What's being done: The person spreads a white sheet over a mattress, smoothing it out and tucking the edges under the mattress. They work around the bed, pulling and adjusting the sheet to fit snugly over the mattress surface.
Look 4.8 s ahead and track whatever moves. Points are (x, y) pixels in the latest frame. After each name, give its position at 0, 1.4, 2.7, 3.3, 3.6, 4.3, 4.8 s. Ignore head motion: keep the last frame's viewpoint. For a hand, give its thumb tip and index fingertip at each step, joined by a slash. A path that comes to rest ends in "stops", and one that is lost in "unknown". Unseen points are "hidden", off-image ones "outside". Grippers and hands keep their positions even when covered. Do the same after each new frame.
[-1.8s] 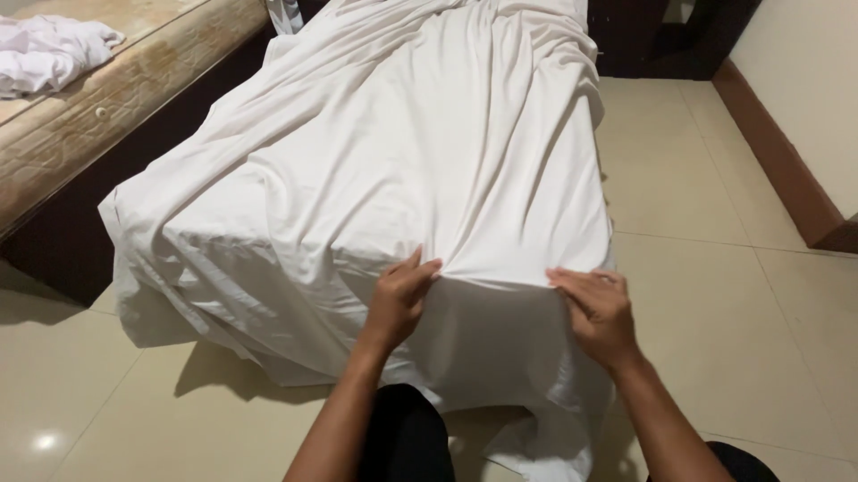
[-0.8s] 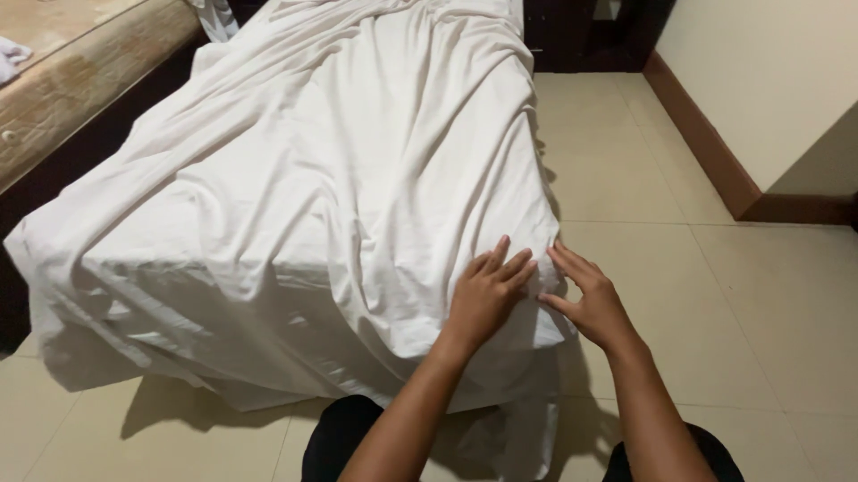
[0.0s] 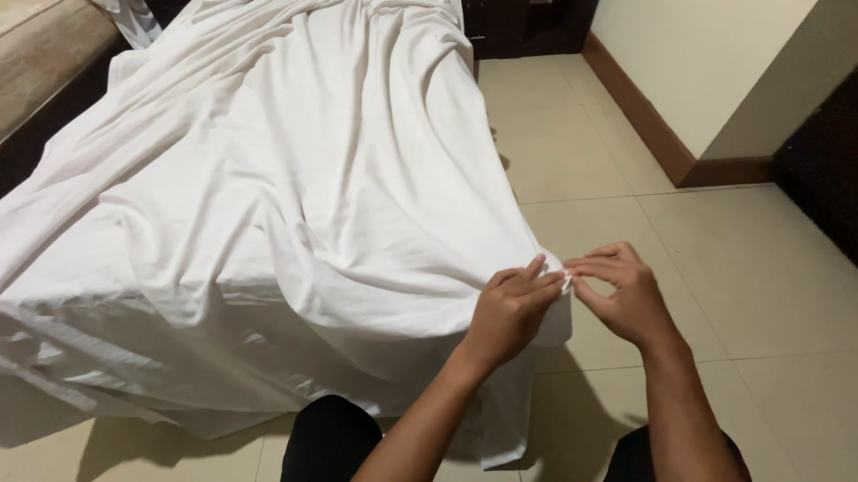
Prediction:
white bed sheet: (288, 201) (278, 210) (270, 212) (268, 212) (274, 208) (272, 213) (275, 217)
left hand: (548, 296)/(561, 285) (440, 276)/(446, 270) (325, 287)/(330, 276) (287, 317)/(286, 295) (250, 298)/(247, 275) (236, 296)/(242, 282) (183, 343)/(186, 329)
right hand: (572, 281)/(566, 268) (474, 289)/(470, 257) (416, 295)/(410, 260) (410, 298)/(401, 264) (394, 298)/(385, 270) (365, 304)/(353, 266) (369, 304)/(353, 267)

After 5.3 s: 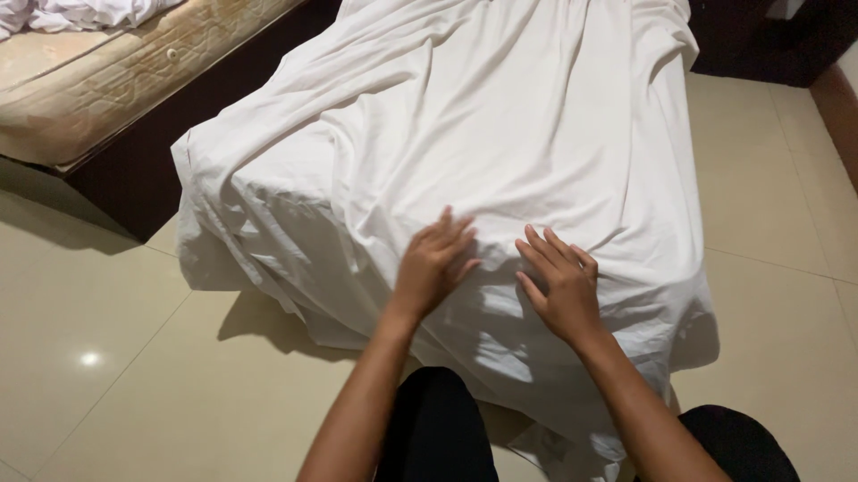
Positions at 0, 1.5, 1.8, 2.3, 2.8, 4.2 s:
white bed sheet: (463, 171) (461, 178) (461, 178) (478, 161) (473, 171) (459, 176)
left hand: (474, 262)/(472, 230) (488, 297)/(493, 288) (593, 325)/(600, 298) (639, 291)/(655, 283) (694, 349)/(709, 345) (473, 286)/(481, 274)
right hand: (519, 279)/(518, 243) (583, 324)/(577, 308) (657, 318)/(664, 286) (677, 303)/(680, 290) (724, 345)/(734, 347) (602, 327)/(622, 285)

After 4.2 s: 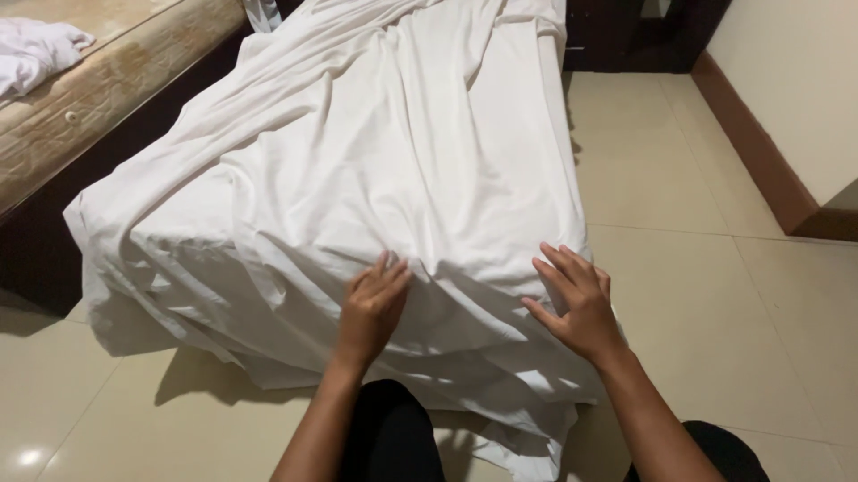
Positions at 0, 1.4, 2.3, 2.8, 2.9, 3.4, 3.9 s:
white bed sheet: (362, 187) (381, 190) (385, 193) (384, 188) (382, 192) (352, 179) (352, 179)
left hand: (403, 287)/(407, 275) (400, 239)/(385, 208) (402, 220)/(386, 197) (396, 220)/(383, 191) (395, 222)/(383, 191) (382, 222)/(373, 187) (368, 261)/(361, 226)
right hand: (526, 303)/(535, 262) (496, 267)/(495, 235) (469, 227)/(476, 193) (464, 217)/(473, 186) (463, 219)/(472, 188) (453, 216)/(463, 187) (441, 254)/(451, 223)

